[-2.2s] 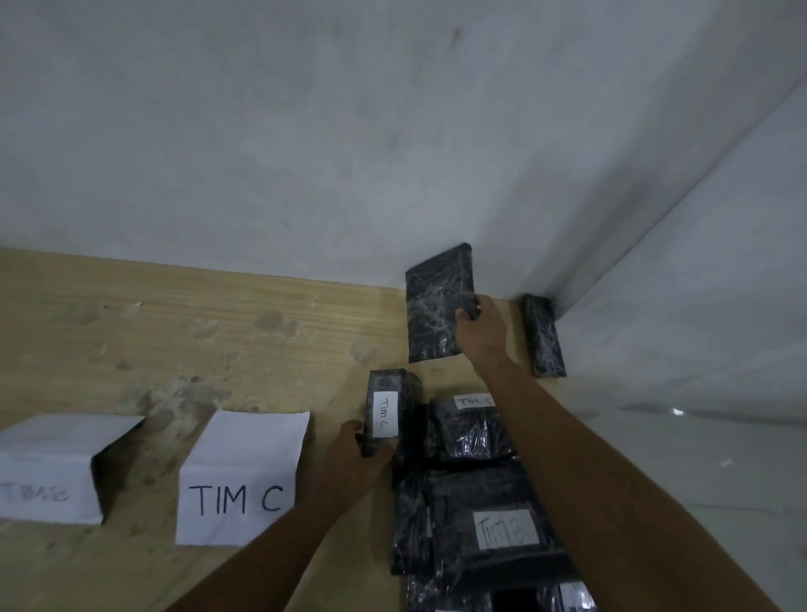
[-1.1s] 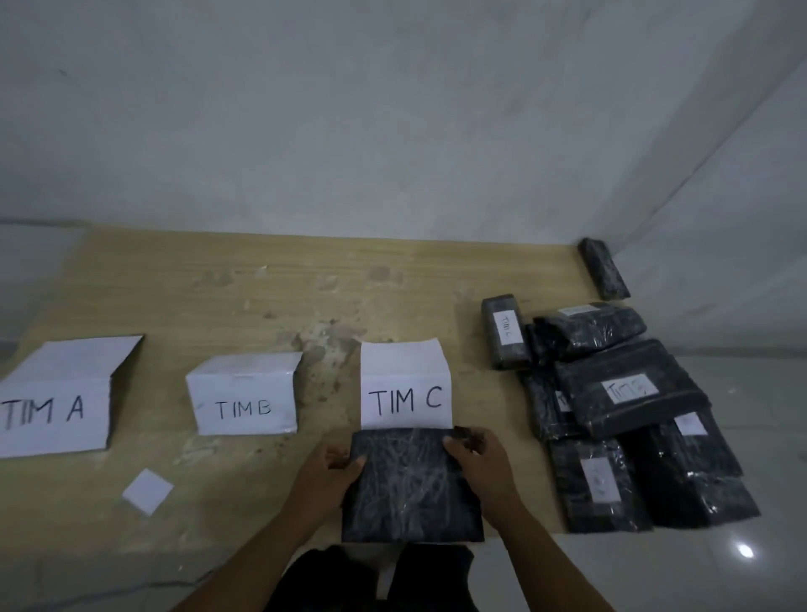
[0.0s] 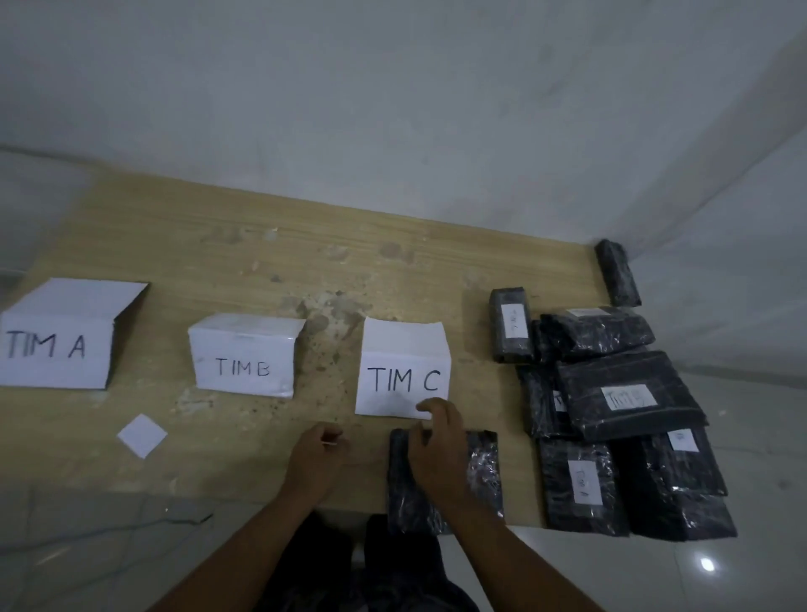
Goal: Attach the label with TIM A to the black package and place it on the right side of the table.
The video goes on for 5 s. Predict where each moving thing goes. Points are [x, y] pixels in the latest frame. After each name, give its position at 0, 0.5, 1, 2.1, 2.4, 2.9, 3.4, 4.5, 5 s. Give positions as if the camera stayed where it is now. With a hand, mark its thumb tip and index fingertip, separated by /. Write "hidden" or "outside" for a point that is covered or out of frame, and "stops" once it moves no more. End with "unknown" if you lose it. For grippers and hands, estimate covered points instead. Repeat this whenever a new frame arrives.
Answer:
flat square black package: [445, 481] [440, 465] [440, 465] [440, 465] [437, 475] [440, 476] [455, 471] [519, 427] [517, 425]
white TIM A label: [143, 435] [143, 435] [159, 464] [408, 487] [432, 481] [431, 478] [447, 472] [509, 414] [512, 413]
left hand: [346, 439]/[342, 433] [132, 473]/[131, 469] [101, 494]/[103, 490] [391, 489]/[377, 469] [415, 477]/[403, 466] [418, 468]/[393, 457] [448, 451]/[433, 437] [520, 384]/[506, 368] [509, 413]/[500, 391]
right hand: [419, 425]/[416, 407] [185, 476]/[168, 444] [173, 496]/[163, 485] [429, 477]/[447, 456] [451, 471]/[468, 455] [460, 470]/[489, 452] [464, 467]/[510, 441] [554, 468]/[562, 465] [552, 465]/[575, 459]

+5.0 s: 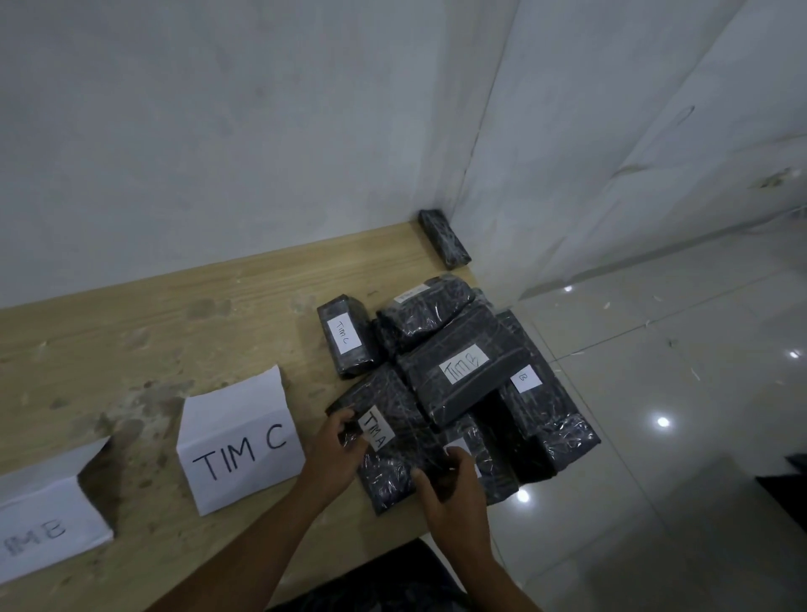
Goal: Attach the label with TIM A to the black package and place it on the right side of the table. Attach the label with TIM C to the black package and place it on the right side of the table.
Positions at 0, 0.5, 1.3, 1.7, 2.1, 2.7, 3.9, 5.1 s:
flat square black package: [386, 437] [376, 446] [363, 441] stops
white TIM A label: [376, 428] [362, 442] [352, 441] stops
long narrow black package: [444, 238] [444, 238] [435, 226] [440, 236] [438, 234] [333, 310] [250, 549] hidden
left hand: [365, 434]/[353, 412] [356, 409]/[350, 397] [363, 297]/[357, 287] [350, 291]/[345, 283] [338, 292]/[334, 284] [237, 336]/[251, 345] outside outside
right hand: [411, 473]/[438, 450] [420, 431]/[434, 418] [431, 244]/[443, 232] [439, 257]/[455, 243] [442, 238]/[455, 235] [359, 315]/[366, 310] [159, 592]/[159, 561] outside

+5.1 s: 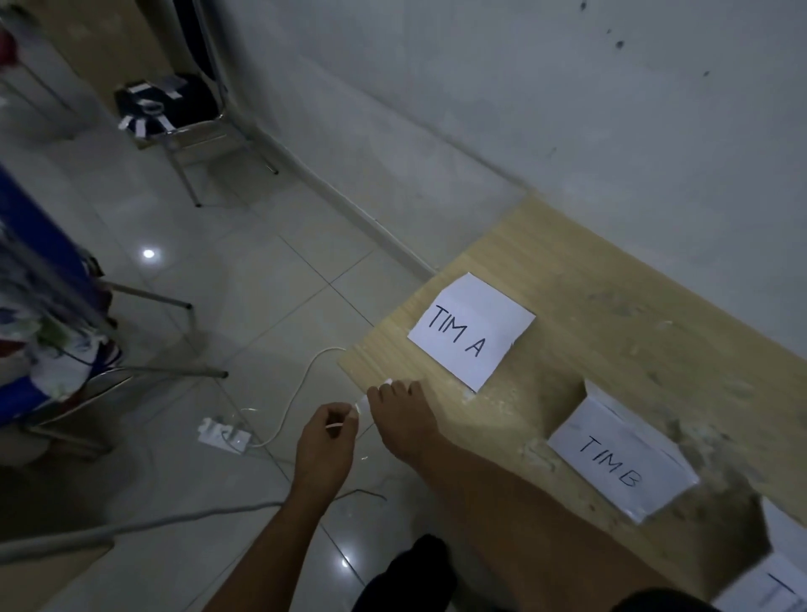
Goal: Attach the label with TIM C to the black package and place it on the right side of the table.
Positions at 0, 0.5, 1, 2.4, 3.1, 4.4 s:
white TIM C label: [373, 397] [512, 463] outside outside outside outside
left hand: [353, 411]/[354, 411] [465, 451]/[456, 446] outside/[645, 596] outside outside outside
right hand: [382, 425]/[382, 408] [515, 469]/[525, 458] outside outside outside outside

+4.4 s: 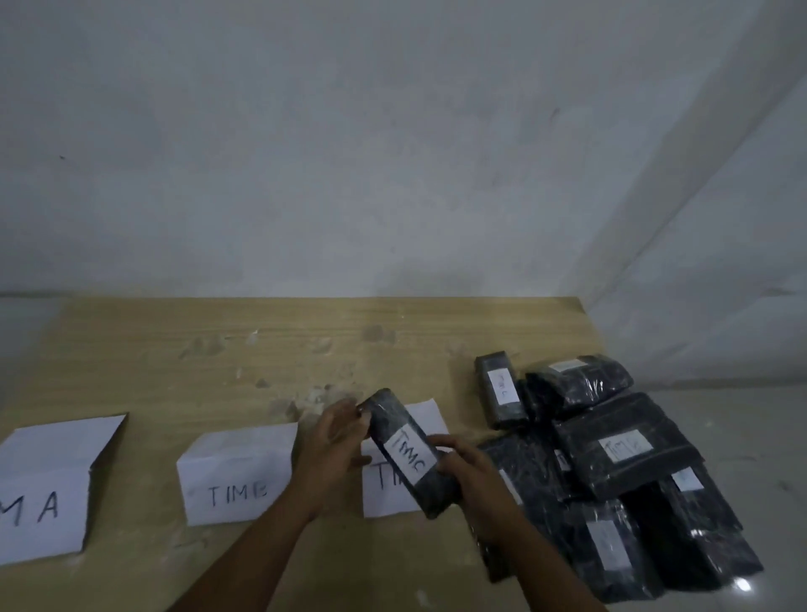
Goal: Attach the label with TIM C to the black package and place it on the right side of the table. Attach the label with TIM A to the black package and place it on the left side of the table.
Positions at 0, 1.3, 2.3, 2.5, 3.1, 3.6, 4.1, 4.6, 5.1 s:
flat square black package: [523, 486] [523, 486] [523, 486] [523, 486] [523, 486] [523, 486] [523, 486] [511, 514] [519, 483]
white TIM A label: [509, 486] [509, 486] [509, 486] [509, 486] [509, 486] [509, 486] [509, 486] [504, 502] [502, 468]
long narrow black package: [409, 452] [392, 304] stops
white TIM C label: [410, 453] [397, 301] stops
small boxy black TIM C package: [501, 389] hidden [487, 378] [476, 370] [396, 326] stops
left hand: [369, 419]/[361, 403] [370, 320]/[356, 309] [452, 381]/[448, 376] [441, 377]/[437, 372] [379, 346]/[371, 335] [368, 344]/[357, 334] [417, 394]/[413, 384] [447, 432]/[443, 423] [476, 436]/[477, 427]
right hand: [437, 462]/[422, 448] [430, 322]/[428, 308] [476, 402]/[504, 356] [472, 392]/[493, 356] [414, 338]/[405, 303] [408, 336]/[407, 302] [481, 436]/[473, 411] [510, 469]/[492, 449] [481, 415]/[467, 392]

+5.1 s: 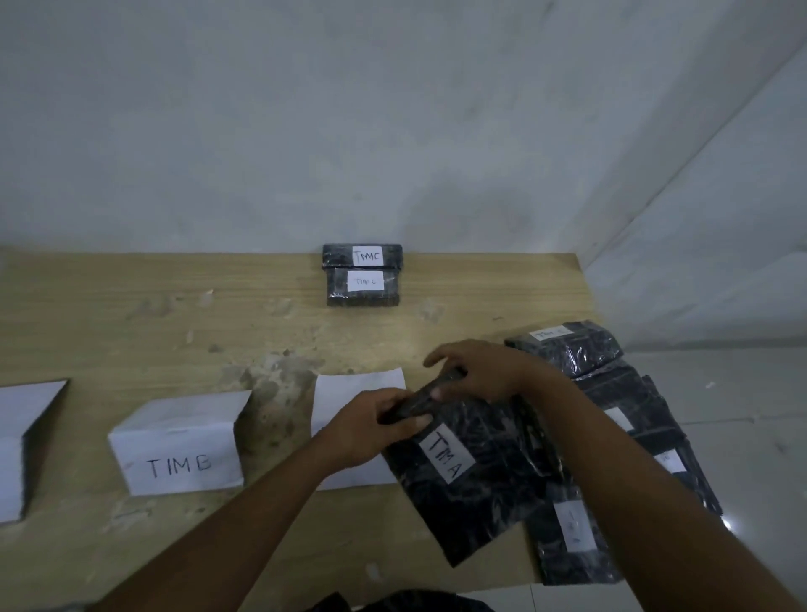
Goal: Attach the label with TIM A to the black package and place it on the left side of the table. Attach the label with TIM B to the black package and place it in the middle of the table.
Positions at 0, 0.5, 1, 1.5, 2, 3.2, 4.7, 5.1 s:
flat square black package: [464, 469] [51, 385] outside outside [24, 269] [54, 280] stops
white TIM A label: [446, 453] [145, 373] outside outside [40, 276] stops
wide black TIM B package: [618, 416] [618, 416] [618, 416] [618, 416] [618, 416] [618, 416] [546, 411] [379, 354]
left hand: [423, 414]/[427, 404] [108, 371]/[124, 365] outside outside outside [325, 372]/[327, 363] [499, 418]/[483, 429] [320, 361]/[319, 375]
right hand: [431, 391]/[422, 364] [212, 338]/[227, 324] [33, 353]/[48, 341] [64, 304]/[90, 293] [85, 294]/[105, 289] [379, 384]/[375, 384] [621, 402]/[625, 399] [427, 348]/[436, 342]

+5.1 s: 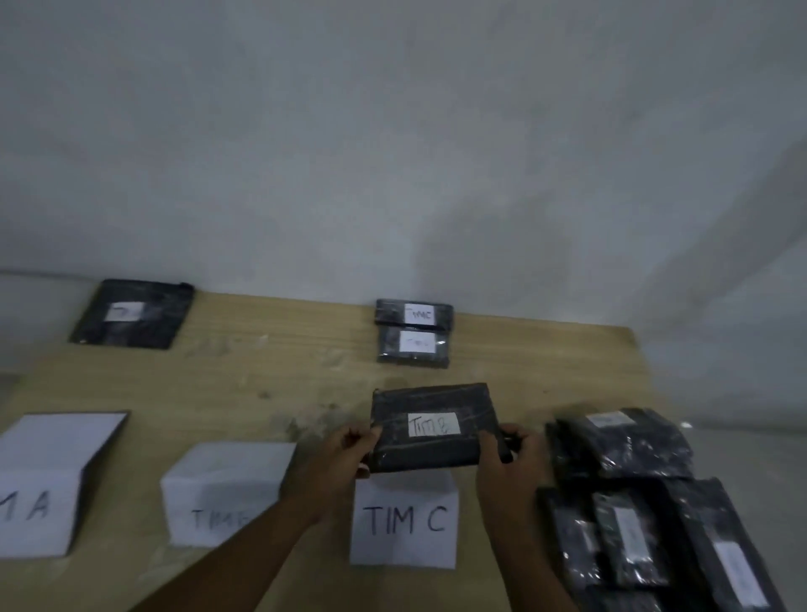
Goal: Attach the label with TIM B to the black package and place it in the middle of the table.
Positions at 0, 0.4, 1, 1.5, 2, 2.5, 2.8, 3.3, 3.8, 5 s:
wide black TIM B package: [432, 427] [287, 357] [274, 316] [280, 324] stops
rectangular black TIM B package: [725, 562] [725, 562] [725, 562] [725, 562] [725, 562] [727, 564] [722, 564] [670, 507] [440, 391] [282, 311]
left hand: [377, 432]/[375, 448] [235, 374]/[236, 368] [232, 329]/[232, 320] [272, 351]/[271, 340] [537, 489]/[539, 483] [657, 584]/[654, 578] [653, 580]/[653, 578] [614, 508]/[605, 501] [402, 380]/[395, 369] [236, 326]/[232, 317]
right hand: [487, 433]/[498, 428] [332, 375]/[339, 368] [307, 340]/[313, 331] [335, 358]/[331, 350] [592, 505]/[591, 509] [701, 610]/[784, 610] outside [674, 573]/[751, 553] [448, 448]/[504, 387] [312, 329]/[324, 316]

